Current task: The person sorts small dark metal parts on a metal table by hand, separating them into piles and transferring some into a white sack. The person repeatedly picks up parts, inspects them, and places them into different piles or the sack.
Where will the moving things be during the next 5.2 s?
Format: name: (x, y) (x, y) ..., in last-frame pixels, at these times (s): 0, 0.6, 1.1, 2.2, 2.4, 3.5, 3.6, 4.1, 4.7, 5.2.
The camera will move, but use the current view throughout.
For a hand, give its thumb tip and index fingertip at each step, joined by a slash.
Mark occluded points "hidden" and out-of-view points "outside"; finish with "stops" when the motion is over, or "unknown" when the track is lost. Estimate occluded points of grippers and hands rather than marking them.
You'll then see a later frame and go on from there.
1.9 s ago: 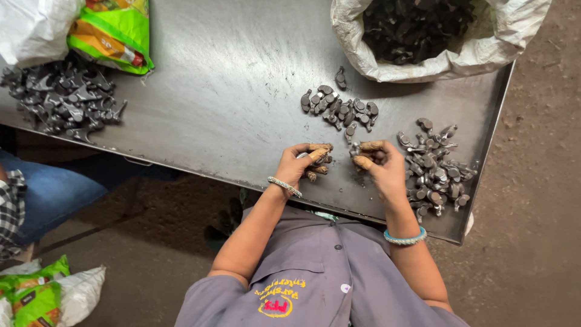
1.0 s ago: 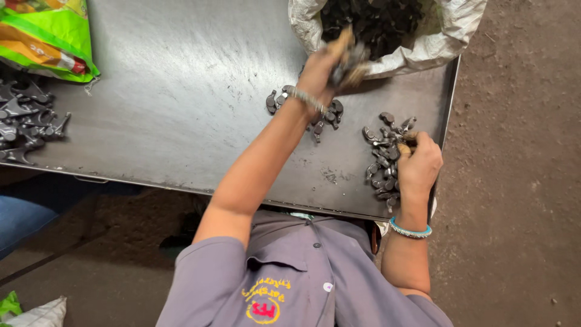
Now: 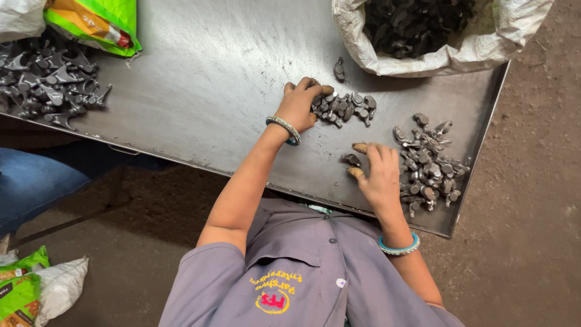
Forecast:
small dark metal part: (350, 160) (363, 162) (417, 147) hidden hidden hidden hidden hidden hidden hidden
cluster of dark metal parts: (324, 105) (332, 134) (336, 138) (330, 141) (332, 144) hidden hidden hidden hidden hidden
handful of dark metal parts: hidden hidden hidden hidden hidden (326, 159) (330, 163) (332, 183) (327, 152) (327, 158)
small dark metal part: hidden hidden hidden hidden hidden hidden hidden hidden (358, 135) (375, 159)
left hand: (308, 114)/(331, 91) (327, 153)/(332, 121) (329, 157)/(327, 134) (334, 164)/(326, 129) (334, 167)/(329, 133) (344, 162)/(345, 144) (349, 165)/(345, 161) (342, 157)/(350, 178) (328, 142)/(331, 130) (344, 154)/(342, 141)
right hand: (354, 171)/(359, 149) (367, 172)/(372, 159) (424, 156)/(429, 148) (369, 162)/(371, 153) (382, 165)/(373, 158) (364, 156)/(368, 142) (367, 161)/(369, 144) (367, 160)/(361, 160) (349, 146)/(358, 130) (378, 164)/(374, 150)

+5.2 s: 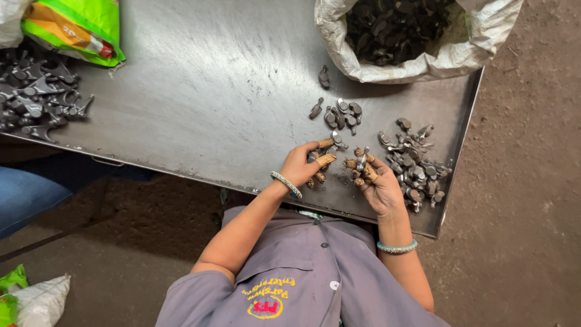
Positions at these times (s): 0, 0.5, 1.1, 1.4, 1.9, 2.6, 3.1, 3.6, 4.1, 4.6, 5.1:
handful of dark metal parts: (315, 163) (310, 171) (323, 175) (322, 178) (300, 167) (311, 172) (280, 158) (311, 182) (315, 183) (342, 135) hidden
small dark metal part: (338, 140) (339, 138) (340, 160) (342, 165) hidden hidden hidden hidden hidden hidden hidden
small dark metal part: hidden hidden hidden hidden (325, 158) (344, 163) (300, 154) hidden hidden hidden hidden
small dark metal part: hidden hidden hidden hidden hidden hidden hidden (338, 157) (340, 165) (423, 151) hidden
left hand: (332, 159)/(329, 146) (312, 147)/(329, 156) (330, 159)/(338, 162) (330, 158)/(339, 165) (301, 149)/(311, 152) (314, 155)/(325, 153) (273, 137)/(287, 144) (321, 165)/(324, 171) (322, 164)/(327, 170) (350, 112)/(353, 127) (348, 97)/(344, 81)
right hand: (365, 167)/(361, 154) (347, 155)/(345, 138) (354, 160)/(351, 157) (353, 163)/(349, 161) (343, 159)/(328, 144) (352, 166)/(348, 158) (324, 167)/(308, 154) (347, 161)/(343, 148) (349, 162)/(346, 155) (418, 150)/(427, 147) (365, 121)/(363, 106)

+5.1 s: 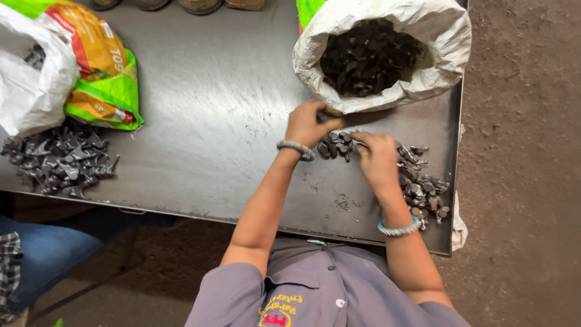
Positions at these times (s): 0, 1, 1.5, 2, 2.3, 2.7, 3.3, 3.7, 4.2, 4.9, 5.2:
cluster of dark metal parts: (338, 144) (321, 179) stops
small dark metal part: hidden (340, 195) (340, 198) (351, 194) (414, 164) hidden hidden hidden hidden hidden hidden
small dark metal part: hidden hidden hidden hidden hidden (338, 191) (339, 210) (360, 201) (357, 200) hidden hidden
small dark metal part: hidden hidden hidden hidden hidden hidden (342, 177) (342, 177) (342, 177) (344, 175) (344, 191)
left hand: (338, 129)/(333, 114) (341, 206)/(332, 187) (328, 202)/(323, 190) (334, 197)/(324, 179) (322, 192)/(321, 168) (314, 201)/(312, 178) (330, 193)/(325, 172) (322, 192)/(311, 175) (332, 196)/(337, 193) (331, 200)/(335, 198) (333, 196)/(335, 188)
right hand: (358, 148)/(354, 135) (355, 196)/(352, 186) (351, 200)/(346, 190) (361, 197)/(363, 188) (413, 165)/(420, 162) (337, 200)/(341, 181) (341, 217)/(341, 205) (367, 200)/(360, 192) (369, 200)/(362, 190) (348, 185)/(352, 169) (355, 194)/(353, 184)

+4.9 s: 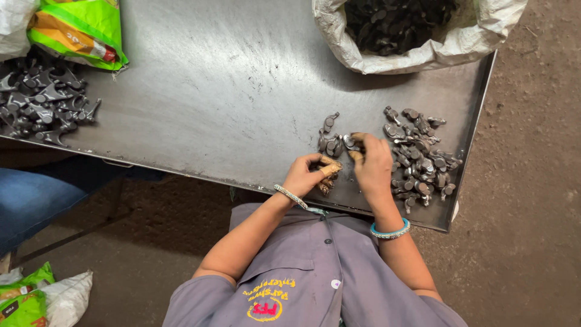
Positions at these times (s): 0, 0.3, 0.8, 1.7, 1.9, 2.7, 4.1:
small dark metal part: (350, 142) (348, 159) (346, 166) hidden hidden hidden hidden
small dark metal part: hidden hidden hidden hidden hidden (331, 148) (351, 166)
handful of dark metal parts: hidden hidden hidden (302, 158) (304, 158) (300, 165) (313, 175)
left hand: (333, 167)/(337, 165) (336, 164)/(338, 155) (337, 164)/(346, 164) (317, 155)/(317, 143) (316, 155)/(317, 144) (306, 145)/(312, 140) (320, 157)/(329, 154)
right hand: (353, 153)/(360, 137) (360, 163)/(359, 152) (360, 159)/(354, 160) (351, 168)/(361, 142) (354, 174)/(363, 148) (325, 158)/(332, 140) (355, 167)/(355, 155)

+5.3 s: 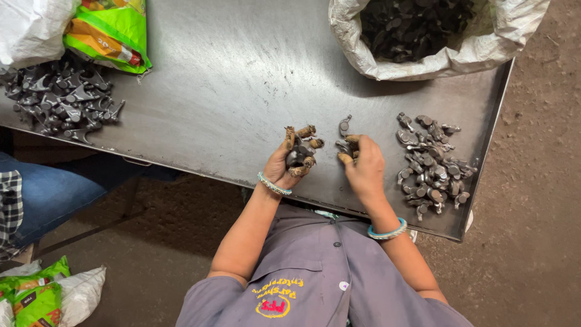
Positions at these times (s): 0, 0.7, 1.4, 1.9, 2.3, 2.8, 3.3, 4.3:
small dark metal part: (346, 148) (369, 163) (370, 165) hidden hidden hidden hidden hidden
handful of dark metal parts: (298, 156) (313, 164) (335, 175) (314, 151) (401, 15) hidden hidden hidden
small dark metal part: (344, 125) (344, 125) (344, 125) (346, 124) (358, 137) (372, 153) (374, 164) (367, 175)
left hand: (288, 137)/(310, 130) (306, 144)/(329, 144) (335, 152)/(353, 160) (306, 123)/(330, 125) outside (326, 130)/(323, 117) (329, 174)/(327, 159) (326, 174)/(325, 156)
right hand: (341, 156)/(353, 141) (368, 171)/(373, 155) (376, 154)/(374, 163) (342, 139)/(354, 118) (339, 141)/(343, 126) (377, 158)/(370, 144) (382, 169)/(378, 153) (365, 185)/(379, 167)

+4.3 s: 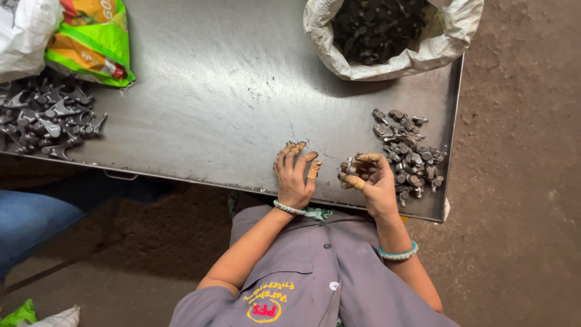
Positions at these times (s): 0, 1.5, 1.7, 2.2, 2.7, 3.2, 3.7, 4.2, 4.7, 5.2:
large handful of dark metal parts: (409, 155) (409, 155) (409, 155) (405, 146) (399, 121) (430, 142) (426, 161) (461, 168) (447, 187) hidden
left hand: (312, 174)/(310, 156) (326, 162)/(310, 124) (348, 170)/(372, 109) (364, 156)/(407, 115) (394, 139)/(405, 105) (413, 171)/(436, 133) (408, 162)/(423, 151) (377, 190)/(384, 167) (351, 194)/(351, 173) (363, 198)/(359, 172)
right hand: (349, 179)/(360, 161) (387, 209)/(445, 181) (380, 206)/(436, 170) (388, 178)/(412, 137) (400, 130)/(403, 118) (429, 144)/(414, 128) (414, 152)/(403, 138) (465, 164)/(454, 149) (458, 172)/(449, 166) (491, 148)/(492, 141)

